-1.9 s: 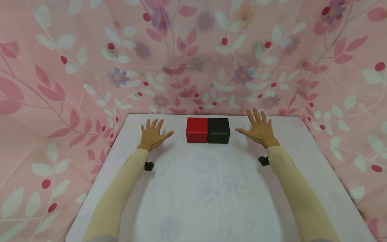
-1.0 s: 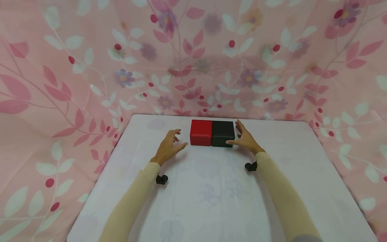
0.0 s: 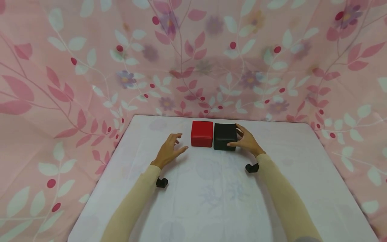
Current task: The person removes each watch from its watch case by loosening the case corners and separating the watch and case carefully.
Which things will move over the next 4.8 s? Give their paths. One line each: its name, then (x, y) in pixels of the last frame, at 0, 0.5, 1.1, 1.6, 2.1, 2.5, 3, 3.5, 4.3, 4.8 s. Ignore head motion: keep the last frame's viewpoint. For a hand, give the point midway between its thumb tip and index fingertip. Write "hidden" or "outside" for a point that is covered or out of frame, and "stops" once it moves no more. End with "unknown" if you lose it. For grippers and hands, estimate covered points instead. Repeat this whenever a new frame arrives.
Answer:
black watch box: (225, 136) (227, 142) (227, 153) (227, 153) (227, 155) stops
left hand: (184, 142) (193, 150) (209, 157) (215, 156) stops
right hand: (231, 134) (234, 141) (233, 152) (233, 153) (233, 154) (233, 156) (232, 157) (232, 157) (233, 153) (233, 147)

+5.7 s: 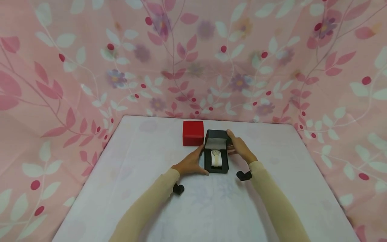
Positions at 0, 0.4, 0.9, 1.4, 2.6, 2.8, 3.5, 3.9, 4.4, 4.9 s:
cream wristwatch: (216, 157) (216, 157) (217, 157) (218, 157) (220, 156) (221, 157) (226, 160) (226, 158) (228, 156) (229, 156)
white watch cushion: (216, 159) (216, 159) (217, 159) (217, 158) (219, 158) (219, 158) (221, 161) (222, 160) (225, 158) (226, 158)
left hand: (207, 158) (207, 156) (212, 159) (214, 159) (216, 158) (217, 159) (219, 161) stops
right hand: (227, 136) (227, 137) (227, 136) (227, 136) (227, 137) (223, 141) (229, 141) (231, 142) (237, 139) (225, 157)

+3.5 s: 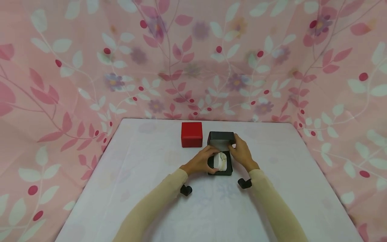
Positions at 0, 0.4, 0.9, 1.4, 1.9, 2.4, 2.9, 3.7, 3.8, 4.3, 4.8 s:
right hand: (227, 141) (229, 142) (235, 139) (223, 157) (221, 159) (222, 160) (220, 156) (223, 157) (222, 157) (223, 160) (221, 161)

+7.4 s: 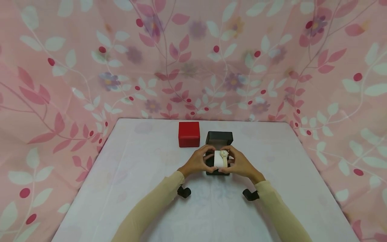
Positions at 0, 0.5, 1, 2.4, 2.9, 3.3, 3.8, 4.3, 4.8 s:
cream wristwatch: (224, 157) (225, 160) (224, 161) (227, 160) (229, 160) (231, 159) (232, 155) (239, 157) (239, 159)
right hand: (219, 161) (220, 164) (219, 165) (220, 164) (224, 162) (228, 156) (234, 150) (238, 151) (237, 154)

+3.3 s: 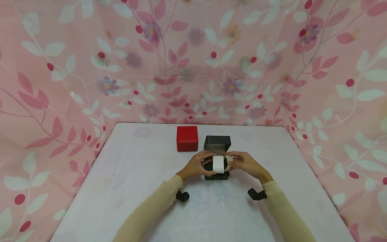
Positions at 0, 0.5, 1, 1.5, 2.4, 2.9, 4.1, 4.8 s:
cream wristwatch: (229, 162) (230, 159) (237, 160) (237, 162) (234, 166) stops
right hand: (226, 159) (232, 154) (236, 155) (235, 157) (234, 161) (235, 161) (220, 163) (216, 168)

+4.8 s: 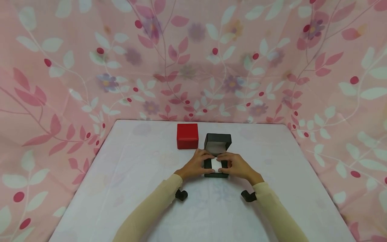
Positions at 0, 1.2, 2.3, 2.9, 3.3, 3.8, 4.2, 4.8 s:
red watch box: (187, 136) (187, 136) (184, 138) (171, 143) (165, 147) (160, 153) stops
left hand: (214, 166) (179, 135) (177, 136) (164, 141) (157, 146) (152, 151) stops
right hand: (217, 166) (225, 162) (227, 162) (218, 163) (212, 162) (211, 162) (207, 161) (190, 158)

